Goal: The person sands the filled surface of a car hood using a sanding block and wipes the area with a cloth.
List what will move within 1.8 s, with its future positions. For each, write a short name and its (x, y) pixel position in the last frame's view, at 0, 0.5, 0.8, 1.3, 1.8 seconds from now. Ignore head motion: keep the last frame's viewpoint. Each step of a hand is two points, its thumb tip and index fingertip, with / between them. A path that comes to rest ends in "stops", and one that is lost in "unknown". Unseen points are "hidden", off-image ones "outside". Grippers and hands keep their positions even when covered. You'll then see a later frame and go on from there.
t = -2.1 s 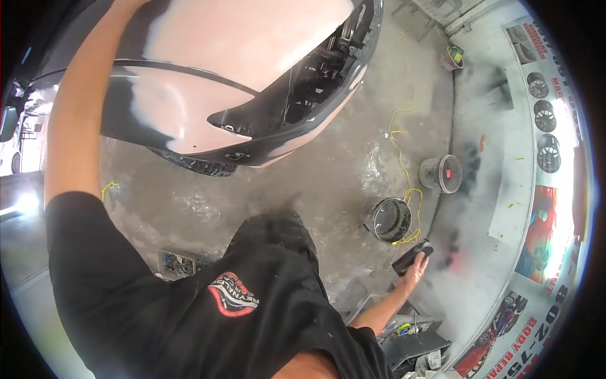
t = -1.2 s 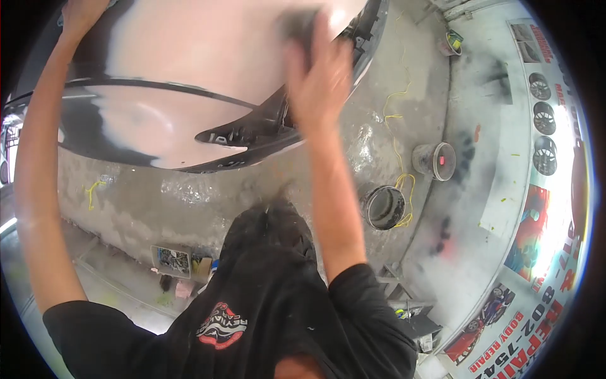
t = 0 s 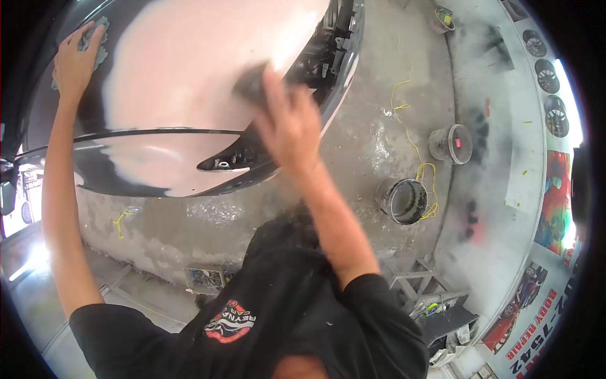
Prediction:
black sanding block: (258, 87) (304, 17) (288, 41) (285, 38) outside
right hand: (256, 112)/(271, 69) (294, 33)/(318, 1) (281, 62)/(302, 23) (276, 64)/(299, 22) outside

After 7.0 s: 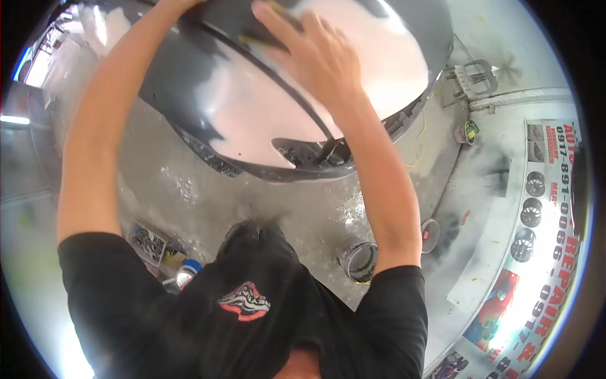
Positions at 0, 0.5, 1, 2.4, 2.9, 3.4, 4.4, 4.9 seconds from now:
black sanding block: hidden (323, 37) (328, 58) hidden (305, 61) (348, 86) (368, 95) (375, 84)

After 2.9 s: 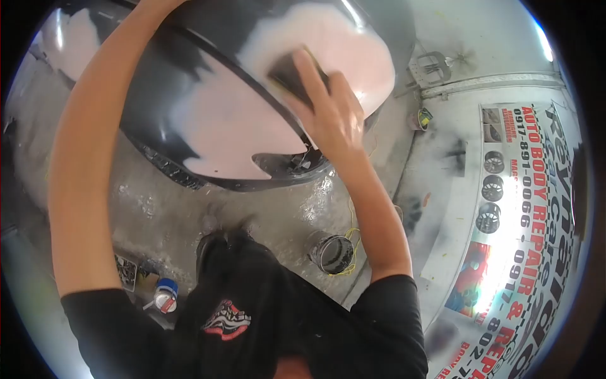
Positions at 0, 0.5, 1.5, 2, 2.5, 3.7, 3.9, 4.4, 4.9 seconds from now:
black sanding block: (294, 77) (333, 100) (348, 107) (355, 96) (375, 81) (383, 35) (391, 42) (396, 68) (402, 80)
blue-grey cloth: hidden hidden outside outside outside (253, 6) stops
left hand: outside outside outside outside outside (261, 0)/outside (263, 0)/outside unknown
right hand: (299, 94)/(312, 51) (327, 101)/(352, 68) (341, 109)/(372, 85) (345, 98)/(374, 73) (367, 91)/(382, 67) (379, 45)/(389, 25) (385, 58)/(395, 36) (390, 76)/(401, 57) (392, 79)/(404, 59)

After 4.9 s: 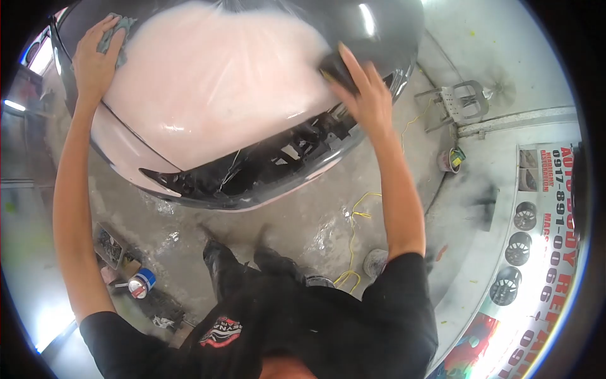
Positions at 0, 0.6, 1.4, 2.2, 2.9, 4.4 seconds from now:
black sanding block: (339, 73) (343, 107) (372, 67) (345, 222) (254, 275) (289, 96)
blue-grey cloth: (115, 38) (114, 37) (136, 38) (363, 91) (178, 253) (139, 26)
left hand: (118, 30)/(116, 17) (118, 30)/(116, 16) (144, 38)/(140, 13) (353, 97)/(370, 94) (174, 257)/(181, 253) (146, 28)/(145, 13)
right hand: (324, 73)/(335, 37) (326, 116)/(354, 92) (352, 81)/(389, 67) (339, 223)/(359, 212) (248, 280)/(261, 263) (279, 110)/(303, 82)

